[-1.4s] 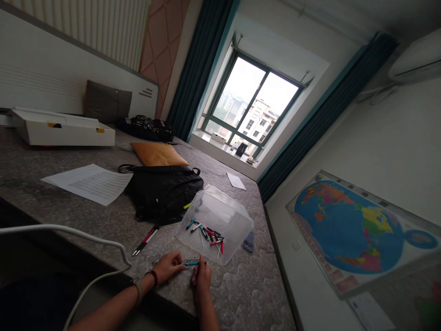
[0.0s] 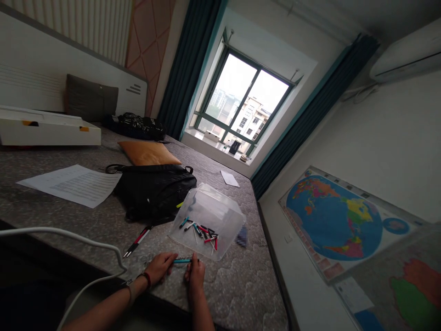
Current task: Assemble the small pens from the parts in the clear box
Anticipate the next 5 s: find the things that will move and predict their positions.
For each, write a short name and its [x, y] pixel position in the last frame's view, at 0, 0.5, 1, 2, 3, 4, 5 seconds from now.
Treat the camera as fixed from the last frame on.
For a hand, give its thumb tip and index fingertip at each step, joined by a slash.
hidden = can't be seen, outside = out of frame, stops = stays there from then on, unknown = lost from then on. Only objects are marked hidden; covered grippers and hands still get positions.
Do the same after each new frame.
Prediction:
teal pen: [183, 261] [184, 260] [184, 259] [182, 260] [180, 255] stops
small black pen part: hidden hidden hidden hidden [202, 257] [189, 264] hidden
left hand: [179, 253]/[173, 267] [179, 256]/[172, 267] [180, 261]/[173, 266] [178, 253]/[172, 264] [175, 250]/[170, 258] stops
right hand: [195, 251]/[189, 268] [195, 251]/[189, 268] [197, 252]/[189, 267] [195, 255]/[194, 259] [208, 257]/[206, 258] [193, 262]/[195, 263] [197, 262]/[199, 255]

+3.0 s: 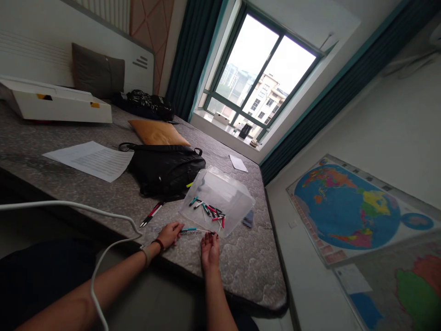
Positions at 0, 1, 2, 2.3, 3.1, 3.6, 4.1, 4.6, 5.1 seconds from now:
teal pen: [190, 230] [187, 226] [188, 228] [190, 233] [188, 239] [186, 239] [186, 240] [185, 238] [185, 236]
small black pen part: [211, 234] [199, 238] hidden hidden hidden hidden hidden hidden hidden
left hand: [186, 224]/[181, 231] [184, 222]/[181, 230] [184, 223]/[181, 231] [185, 226]/[182, 235] [192, 243]/[192, 237] [192, 241]/[190, 245] [191, 240]/[189, 245] [184, 223]/[184, 228] [184, 225]/[184, 230]
right hand: [216, 234]/[214, 235] [202, 236]/[204, 238] [206, 237]/[208, 231] [212, 235]/[210, 232] [199, 236]/[196, 235] [201, 235]/[200, 233] [201, 236]/[201, 237] [197, 237]/[199, 242] [200, 236]/[202, 232]

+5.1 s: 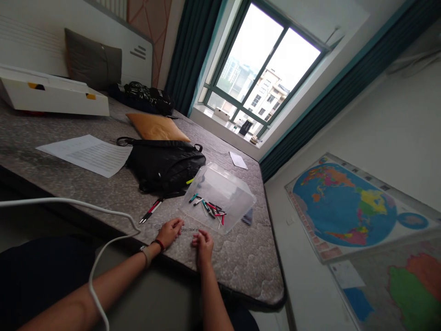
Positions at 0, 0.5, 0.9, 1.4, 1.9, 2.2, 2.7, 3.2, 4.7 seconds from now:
teal pen: [185, 233] [185, 232] [183, 234] [184, 230] [184, 227] [189, 231] [194, 230] [198, 230] hidden
left hand: [185, 222]/[185, 227] [190, 231]/[188, 238] [190, 234]/[189, 238] [184, 218]/[184, 222] [184, 216]/[179, 220] [188, 220]/[185, 225] [191, 225]/[188, 235] [186, 218]/[183, 230] [186, 235]/[188, 232]
right hand: [200, 233]/[203, 230] [195, 233]/[193, 234] [206, 232]/[203, 234] [207, 227]/[211, 223] [194, 232]/[193, 233] [188, 235]/[188, 235] [204, 229]/[202, 232] [207, 231]/[206, 232] [210, 243]/[209, 242]

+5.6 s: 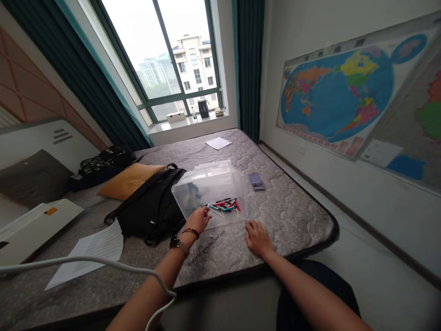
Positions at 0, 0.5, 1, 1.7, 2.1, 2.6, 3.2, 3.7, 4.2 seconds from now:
black and white pen: [174, 252] [174, 252] [174, 252] [174, 248] [181, 246] [216, 237] [223, 237] stops
left hand: [211, 218]/[210, 211] [213, 237]/[214, 239] [208, 215]/[208, 210] [179, 251]/[174, 248] [180, 250]/[177, 253] [210, 244]/[214, 241] [214, 244]/[217, 245] [215, 244]/[218, 248] [219, 247]/[222, 242]
right hand: [249, 234]/[246, 228] [249, 234]/[246, 229] [250, 234]/[246, 228] [249, 234]/[246, 229] [250, 234]/[247, 229] [251, 231]/[247, 230] [227, 227]/[230, 240] [222, 233]/[229, 246] [223, 232]/[230, 243]

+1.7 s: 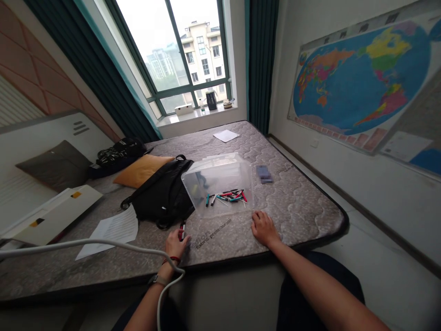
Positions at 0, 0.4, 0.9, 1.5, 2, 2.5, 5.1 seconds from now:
black and white pen: [183, 233] [190, 232] [222, 225] [227, 226] [227, 230] [229, 228] [228, 232]
left hand: [188, 235]/[184, 232] [189, 234]/[186, 237] [217, 230]/[220, 228] [221, 230]/[223, 232] [221, 231]/[224, 234] [225, 233]/[228, 229] [225, 233]/[227, 234]
right hand: [255, 224]/[252, 219] [255, 223]/[252, 219] [257, 220]/[253, 219] [233, 216]/[236, 228] [228, 221]/[235, 233] [229, 220]/[236, 230] unknown

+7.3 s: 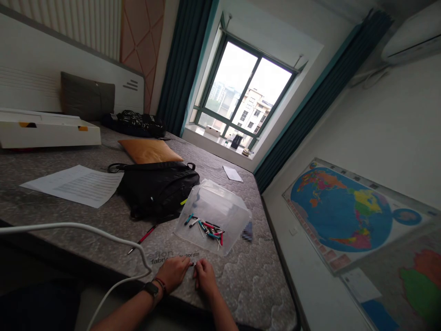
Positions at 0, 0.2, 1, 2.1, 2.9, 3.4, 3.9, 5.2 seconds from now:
black and white pen: [193, 264] [192, 263] [191, 265] [193, 265] [187, 251] [195, 257] [200, 263] [193, 261]
left hand: [189, 264]/[188, 268] [189, 264]/[188, 268] [191, 263]/[188, 267] [191, 265]/[190, 267] [185, 265]/[196, 263] [183, 266]/[193, 267] [187, 271]/[203, 267] [189, 262]/[191, 261]

